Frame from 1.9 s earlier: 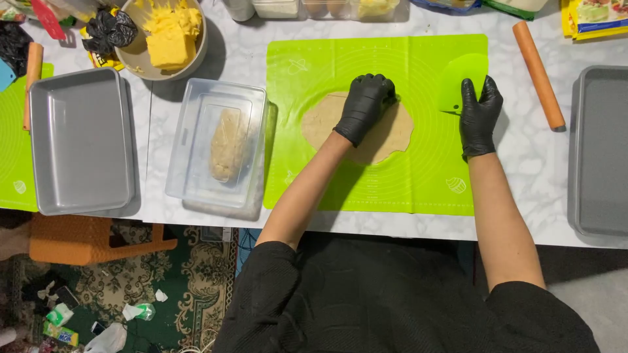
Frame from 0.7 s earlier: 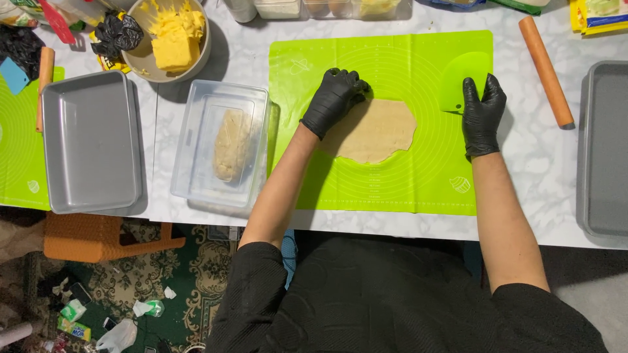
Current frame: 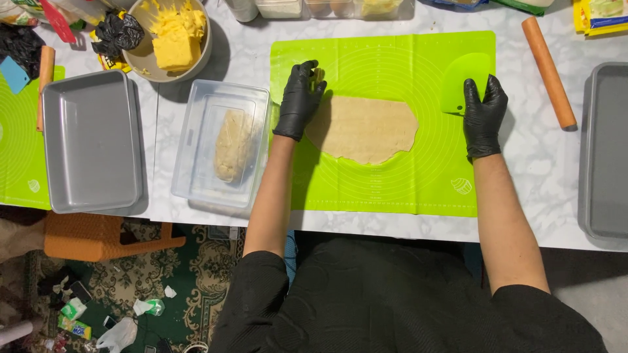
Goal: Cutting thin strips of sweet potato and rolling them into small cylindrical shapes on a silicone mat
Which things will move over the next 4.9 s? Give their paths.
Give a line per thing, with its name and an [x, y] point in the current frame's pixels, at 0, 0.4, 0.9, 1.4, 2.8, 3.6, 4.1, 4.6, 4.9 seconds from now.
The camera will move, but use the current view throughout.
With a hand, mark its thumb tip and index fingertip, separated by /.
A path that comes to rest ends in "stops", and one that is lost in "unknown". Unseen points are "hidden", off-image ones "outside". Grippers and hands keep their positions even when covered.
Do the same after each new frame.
green plastic dough scraper: [462, 82] [461, 83] [460, 83] [460, 83] [503, 77] [400, 142] [389, 145] [323, 148] [295, 131]
thin dough trimming: [316, 75] [292, 62] [292, 66] hidden hidden [448, 57] stops
left hand: [322, 82]/[317, 63] [316, 76]/[319, 70] [309, 84]/[303, 82] [288, 61]/[292, 61] [374, 64]/[372, 58] [350, 186]/[349, 157] [351, 185]/[345, 157] [345, 183]/[340, 166] [344, 180]/[341, 168]
right hand: [469, 79]/[470, 79] [469, 79]/[469, 78] [465, 79]/[469, 73] [465, 81]/[468, 75] [514, 72]/[517, 69] [408, 146]/[410, 137] [399, 149]/[392, 143] [333, 153]/[330, 143] [302, 139]/[301, 122]

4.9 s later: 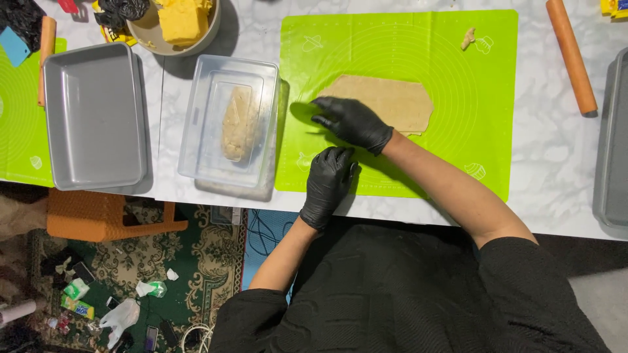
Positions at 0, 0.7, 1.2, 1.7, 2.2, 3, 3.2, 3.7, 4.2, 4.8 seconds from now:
green plastic dough scraper: [306, 112] [472, 69] [475, 68] [476, 69] [477, 69] [473, 70] [469, 70] [468, 71] [470, 69] [484, 70]
ragged dough trimming: [407, 134] [400, 137] [400, 137] [400, 138] [379, 139] [346, 141] [304, 142] [344, 137] [329, 143] [350, 131]
left hand: [355, 164]/[352, 152] [380, 135]/[384, 145] [384, 139]/[393, 132] [408, 136]/[406, 136] [394, 141]/[388, 137] [349, 136]/[342, 139] [310, 137]/[302, 136] [356, 136]/[337, 124] [346, 138]/[319, 127] [361, 127]/[361, 125]
right hand: [314, 120]/[313, 102] [473, 72]/[498, 65] [472, 71]/[483, 65] [472, 72]/[482, 65] [473, 72]/[481, 65] [471, 72]/[477, 68] [469, 73]/[479, 67] [469, 74]/[478, 70] [469, 73]/[474, 68] [484, 73]/[499, 65]

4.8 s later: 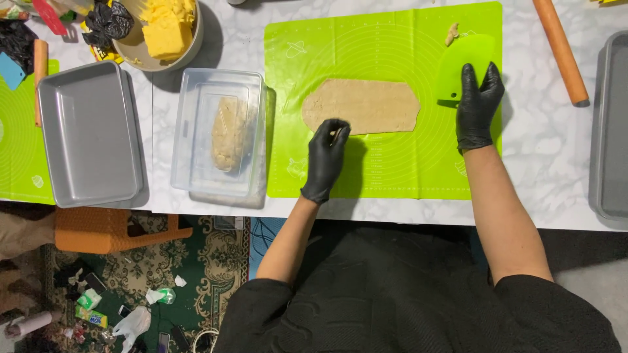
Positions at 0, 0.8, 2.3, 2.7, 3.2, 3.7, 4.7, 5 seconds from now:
green plastic dough scraper: [465, 65] [478, 62] [516, 96] [516, 96] [516, 96] [516, 96] [446, 194] [446, 196]
wooden rolling pin: [560, 50] [560, 50] [419, 95] [420, 94] [420, 74] [538, 41] [543, 46] [543, 46]
ragged dough trimming: [335, 134] [459, 39] stops
left hand: [347, 129]/[347, 127] [416, 121]/[408, 86] [406, 60]/[401, 23] [405, 60]/[399, 24] [393, 36]/[390, 6] [406, 113]/[405, 80] [409, 164]/[421, 142] [420, 222]/[434, 167]
right hand: [469, 67]/[484, 58] [484, 63]/[499, 46] [448, 65]/[468, 28] [443, 65]/[465, 30] [434, 83]/[435, 68] [539, 62]/[554, 43] [431, 211]/[423, 200] [428, 230]/[438, 180]

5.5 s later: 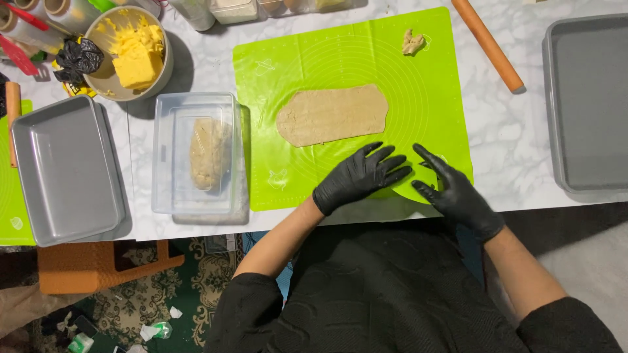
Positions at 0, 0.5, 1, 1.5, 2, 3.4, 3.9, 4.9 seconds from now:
green plastic dough scraper: [418, 182] [380, 70] [382, 106] [426, 109] [437, 106] [432, 102] [286, 95] [338, 130]
short dough trimming: hidden hidden hidden [386, 113] [388, 107] [411, 42] stops
left hand: [395, 173]/[410, 167] [369, 109]/[368, 83] [367, 106]/[368, 81] [382, 96]/[380, 83] [398, 117]/[391, 110] [383, 98]/[379, 79] [284, 102]/[278, 101] [292, 127]/[283, 107]
right hand: [410, 186]/[412, 145] [383, 74]/[397, 54] [385, 111]/[396, 95] [429, 116]/[442, 103] [436, 114]/[443, 104] [442, 109]/[443, 104] [300, 95]/[301, 65] [361, 136]/[365, 98]

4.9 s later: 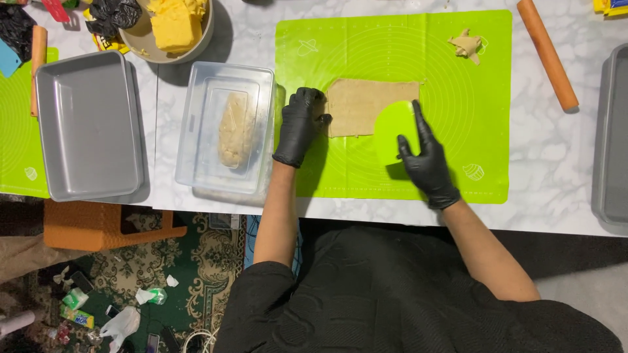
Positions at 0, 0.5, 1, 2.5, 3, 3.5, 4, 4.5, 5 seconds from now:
green plastic dough scraper: [395, 131] [474, 113] [473, 110] [404, 107] [340, 74] [337, 76] [344, 133] [344, 66] [347, 121]
wide dough offcut: [322, 114] [324, 116] [323, 131] [448, 62] stops
left hand: [328, 118]/[323, 97] [329, 116]/[324, 103] [331, 137]/[323, 121] [351, 95]/[351, 76] [329, 85]/[326, 77] [329, 85]/[325, 79] [329, 82]/[323, 80] [334, 78]/[327, 78] [334, 79]/[325, 79]
right hand: [404, 138]/[417, 100] [485, 121]/[505, 94] [477, 114]/[503, 91] [410, 111]/[422, 95] [343, 77]/[349, 35] [341, 81]/[348, 62] [349, 142]/[353, 104] [348, 70]/[354, 29] [350, 131]/[356, 107]

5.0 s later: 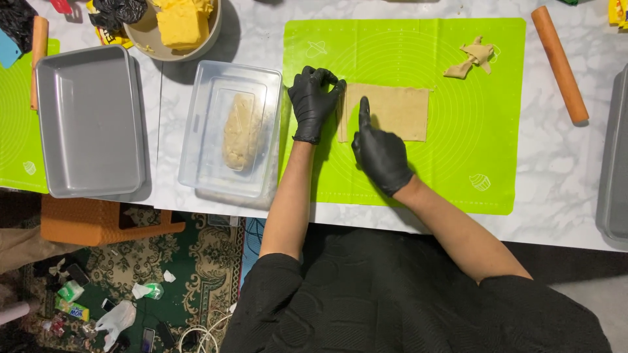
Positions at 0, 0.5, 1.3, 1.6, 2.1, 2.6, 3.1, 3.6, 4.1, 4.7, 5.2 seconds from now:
green plastic dough scraper: [354, 127] [362, 73] [360, 141] [370, 76] [364, 106] [377, 78] [372, 99] [386, 85] [378, 91] [389, 78] [384, 114]
left hand: [342, 83]/[332, 84] [349, 82]/[336, 80] [353, 81]/[339, 77] [354, 82]/[339, 76] [354, 84]/[340, 75] [362, 84]/[346, 63] [362, 84]/[347, 63] [367, 86]/[346, 52] [368, 85]/[347, 51] [373, 85]/[344, 45] [376, 87]/[344, 44]
right hand: [358, 139]/[364, 113] [361, 75]/[373, 50] [365, 149]/[371, 118] [371, 81]/[384, 38] [367, 113]/[376, 87] [380, 85]/[392, 43] [379, 106]/[384, 67] [388, 91]/[400, 50] [385, 101]/[392, 58] [391, 82]/[404, 41] [390, 121]/[395, 82]

